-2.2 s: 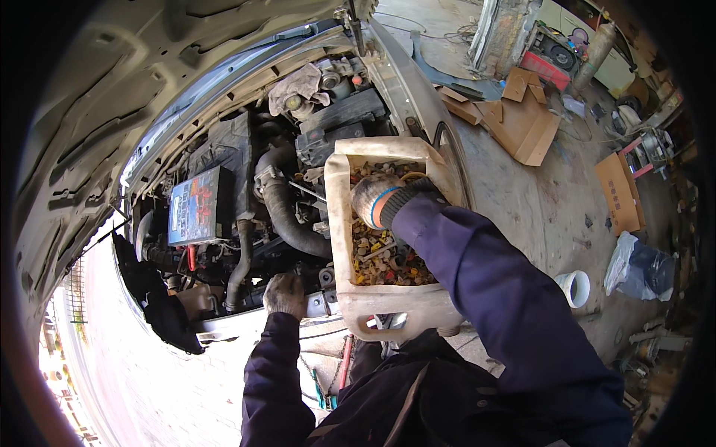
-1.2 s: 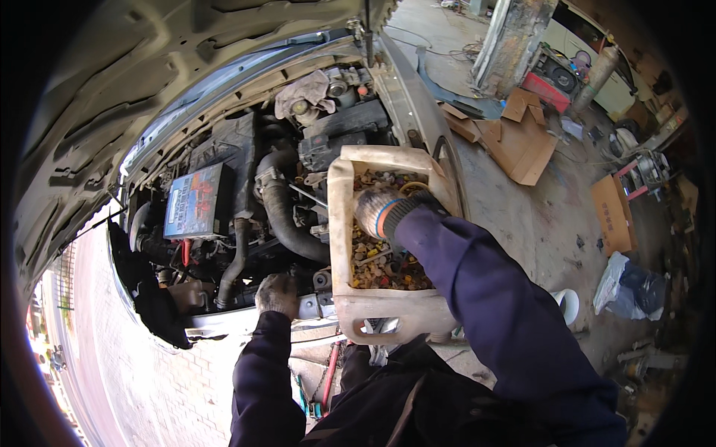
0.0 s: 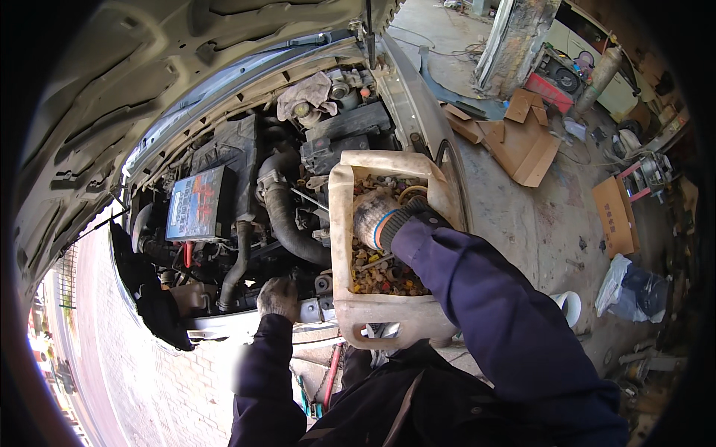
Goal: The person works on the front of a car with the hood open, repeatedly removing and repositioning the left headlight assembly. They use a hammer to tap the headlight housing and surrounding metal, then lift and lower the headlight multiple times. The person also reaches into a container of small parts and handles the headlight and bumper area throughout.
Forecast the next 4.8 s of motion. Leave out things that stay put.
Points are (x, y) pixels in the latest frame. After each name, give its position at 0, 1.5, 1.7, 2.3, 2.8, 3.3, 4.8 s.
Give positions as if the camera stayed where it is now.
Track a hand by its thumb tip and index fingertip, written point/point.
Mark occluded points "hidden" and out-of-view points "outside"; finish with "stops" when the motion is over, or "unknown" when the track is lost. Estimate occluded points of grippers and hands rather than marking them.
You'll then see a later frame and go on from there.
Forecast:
small white plastic clip: hidden hidden hidden (385, 241) (303, 374) (276, 403) hidden
left hand: (292, 284)/(289, 284) (296, 280)/(293, 282) (298, 279)/(295, 281) (291, 285)/(291, 279) (302, 386)/(293, 367) (279, 413)/(266, 404) (164, 363)/(165, 360)
right hand: (362, 223)/(361, 215) (381, 221)/(381, 217) (380, 230)/(377, 220) (396, 258)/(380, 248) (312, 378)/(313, 368) (282, 403)/(285, 399) (242, 295)/(244, 291)

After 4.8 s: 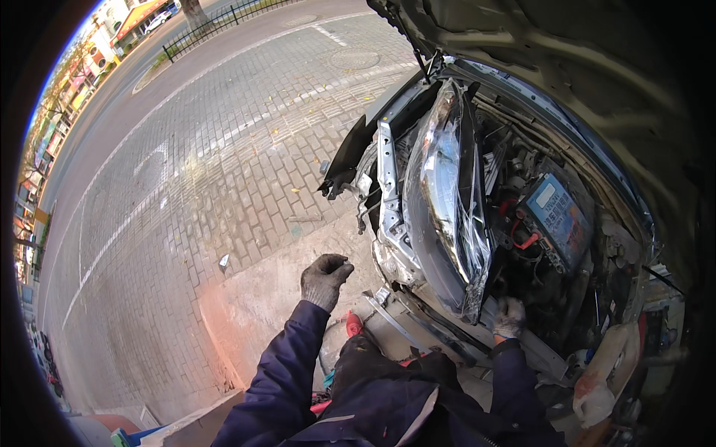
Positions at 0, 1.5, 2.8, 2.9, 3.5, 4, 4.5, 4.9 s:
plastic-wrapped headlight assembly: (450, 199) (450, 199) (442, 212) stops
left hand: (350, 267)/(346, 262) (377, 188)/(383, 184) (374, 179)/(383, 176) (372, 179)/(380, 175) (371, 180)/(382, 176) (369, 175)/(381, 173) (364, 176)/(381, 176) (368, 192)/(380, 190)

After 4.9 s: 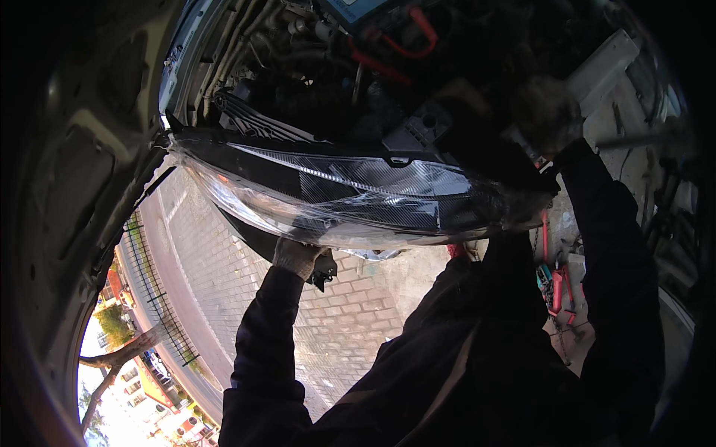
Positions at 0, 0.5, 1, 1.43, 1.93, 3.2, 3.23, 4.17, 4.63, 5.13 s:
plastic-wrapped headlight assembly: (356, 194) (356, 179) (357, 182) (354, 186) (353, 187) (353, 187) (354, 188) (356, 178) stops
left hand: (325, 247)/(325, 229) (312, 242)/(311, 232) (305, 235)/(306, 220) (307, 235)/(307, 221) (306, 238)/(305, 223) (306, 237)/(306, 220) (305, 237)/(306, 220) (308, 231)/(304, 219) (309, 229)/(305, 216) (308, 228)/(303, 210)

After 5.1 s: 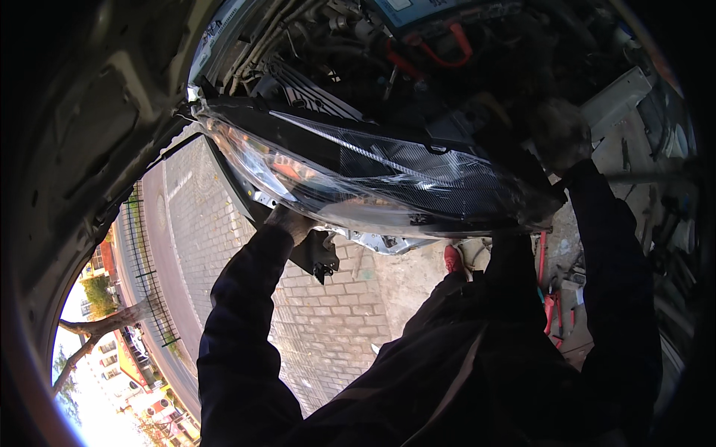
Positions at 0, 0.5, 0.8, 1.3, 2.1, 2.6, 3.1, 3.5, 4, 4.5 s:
plastic-wrapped headlight assembly: (375, 173) (373, 175) (375, 176) (374, 177) (388, 176) (378, 103) stops
left hand: (318, 219)/(315, 200) (320, 219)/(318, 200) (317, 219)/(315, 198) (315, 218)/(316, 202) (305, 215)/(304, 196) (299, 201)/(301, 195) (284, 153)/(293, 155) (311, 125)/(316, 115) (332, 142)/(339, 137) (333, 159)/(342, 152)
right hand: (536, 120)/(538, 116) (536, 120)/(539, 121) (534, 117)/(540, 118) (534, 117)/(542, 120) (531, 111)/(537, 102) (533, 256)/(535, 250) (448, 386)/(448, 386) (426, 340)/(427, 338) (388, 371)/(393, 369) (388, 365)/(393, 365)

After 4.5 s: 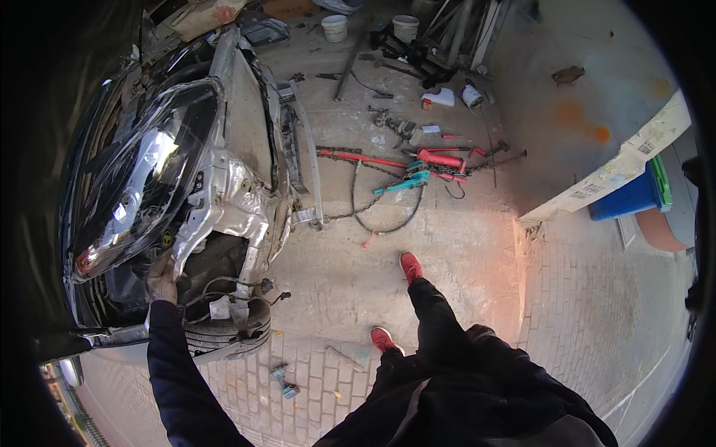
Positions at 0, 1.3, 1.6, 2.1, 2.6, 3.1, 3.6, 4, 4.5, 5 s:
left hand: (170, 259)/(171, 252) (188, 271)/(171, 245) (184, 266)/(171, 244) (184, 268)/(168, 245) (174, 256)/(172, 250) (283, 289)/(275, 285) (354, 227)/(345, 222) (341, 157)/(337, 153) (287, 48)/(287, 45) (222, 38)/(220, 39)

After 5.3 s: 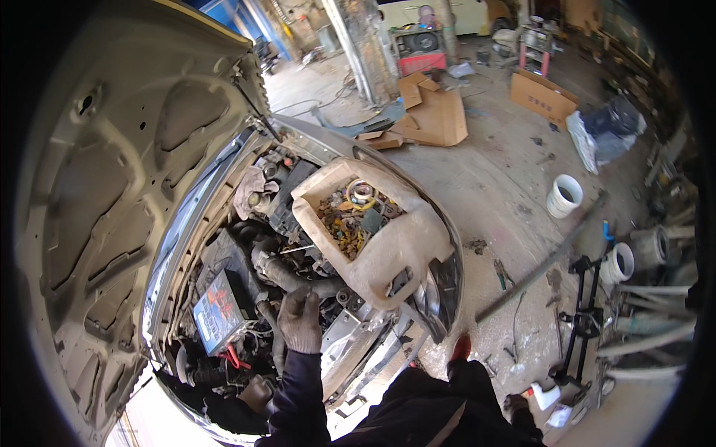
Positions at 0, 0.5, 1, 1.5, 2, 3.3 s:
left hand: (313, 296)/(311, 290) (327, 214)/(325, 206) (352, 250)/(360, 239) (348, 253)/(345, 251) (326, 243)/(324, 241) (489, 261)/(502, 234)
right hand: (499, 402)/(500, 402) (536, 339)/(537, 341) (530, 334)/(530, 337) (515, 331)/(516, 332) (517, 342)/(517, 341) (569, 224)/(565, 195)

